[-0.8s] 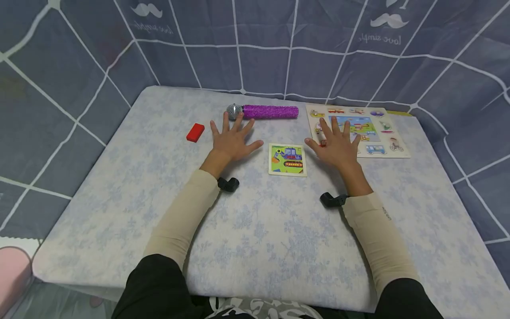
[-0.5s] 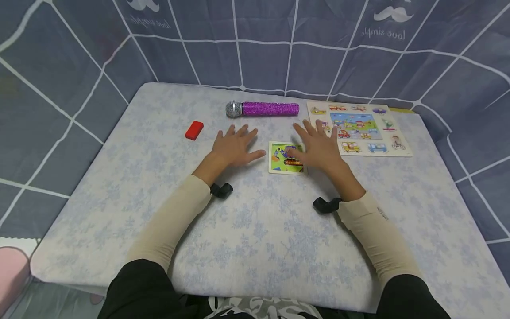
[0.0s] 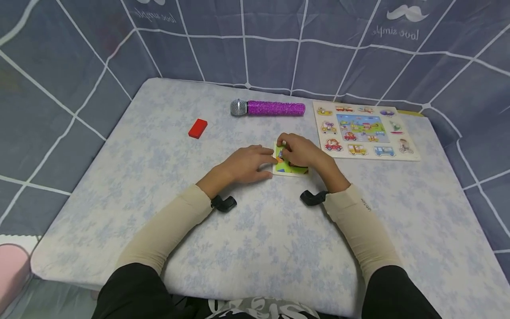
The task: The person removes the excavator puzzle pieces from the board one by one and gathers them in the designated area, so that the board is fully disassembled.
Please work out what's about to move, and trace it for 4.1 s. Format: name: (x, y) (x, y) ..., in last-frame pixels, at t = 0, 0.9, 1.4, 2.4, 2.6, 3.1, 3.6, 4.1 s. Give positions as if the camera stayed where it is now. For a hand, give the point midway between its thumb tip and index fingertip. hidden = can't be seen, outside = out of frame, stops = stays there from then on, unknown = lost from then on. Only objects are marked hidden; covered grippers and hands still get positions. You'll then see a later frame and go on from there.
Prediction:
green corner puzzle piece with excavator arm: (279, 152) (278, 151) (280, 151) (283, 151) (283, 150) (284, 152) (303, 145) (348, 177)
right hand: (278, 149) (276, 146) (274, 148) (275, 153) (275, 152) (276, 151) (300, 148) (347, 178)

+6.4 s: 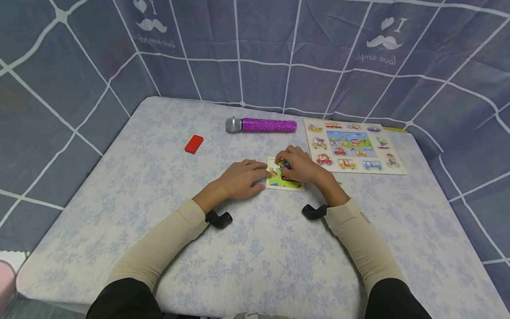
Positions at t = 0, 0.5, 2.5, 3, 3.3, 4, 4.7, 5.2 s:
puzzle piece with blue cab window: (284, 164) (283, 164) (351, 183) (351, 185) stops
right hand: (277, 166) (277, 166) (354, 181) (354, 185) (354, 185) (355, 183) (290, 170) (290, 170)

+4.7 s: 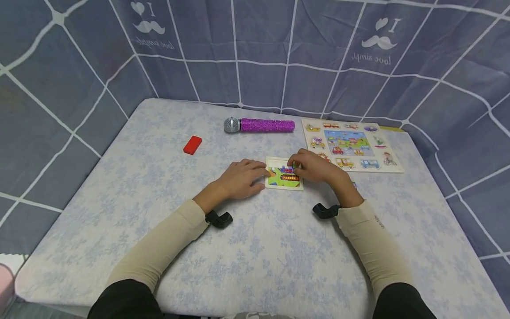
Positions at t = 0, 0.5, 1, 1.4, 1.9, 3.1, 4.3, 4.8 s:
green corner puzzle piece with purple patch: (296, 165) (295, 164) (295, 165) (295, 164) (296, 164) (364, 177) (365, 187) (366, 186)
right hand: (289, 170) (289, 170) (288, 171) (289, 171) (289, 168) (362, 177) (365, 186) (351, 172)

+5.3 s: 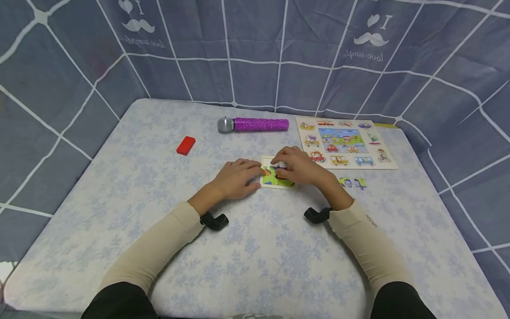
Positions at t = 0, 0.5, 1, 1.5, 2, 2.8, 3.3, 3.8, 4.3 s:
green puzzle piece with orange bucket: (269, 172) (269, 172) (269, 172) (269, 171) (269, 171) (270, 170) (291, 158) (333, 195) (334, 195)
right hand: (272, 169) (268, 172) (269, 171) (271, 170) (271, 168) (270, 169) (292, 160) (333, 197) (335, 199)

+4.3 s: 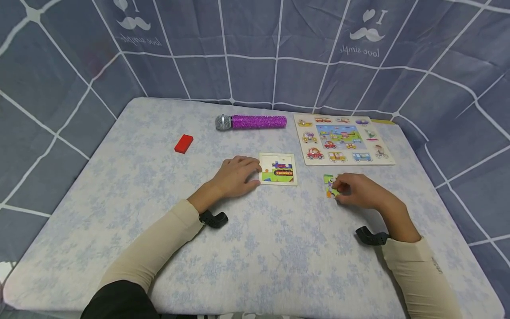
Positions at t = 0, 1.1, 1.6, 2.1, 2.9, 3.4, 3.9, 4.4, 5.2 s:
purple and red center puzzle piece: (278, 169) (278, 169) (278, 167) (278, 164) (280, 153) (333, 170) (348, 192) stops
right hand: (333, 195) (279, 167) (273, 168) (274, 166) (280, 153) (334, 172) (350, 192) (349, 192) (349, 183)

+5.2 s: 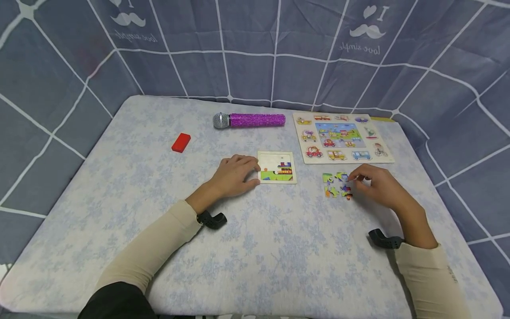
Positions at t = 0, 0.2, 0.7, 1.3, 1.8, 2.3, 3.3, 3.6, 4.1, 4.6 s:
puzzle piece with red excavator track: (286, 167) (286, 167) (286, 167) (285, 168) (285, 167) (285, 166) (358, 180) (361, 191) stops
right hand: (349, 183) (331, 178) (281, 167) (282, 167) (282, 167) (282, 168) (355, 182) (361, 196) (362, 195) (360, 179)

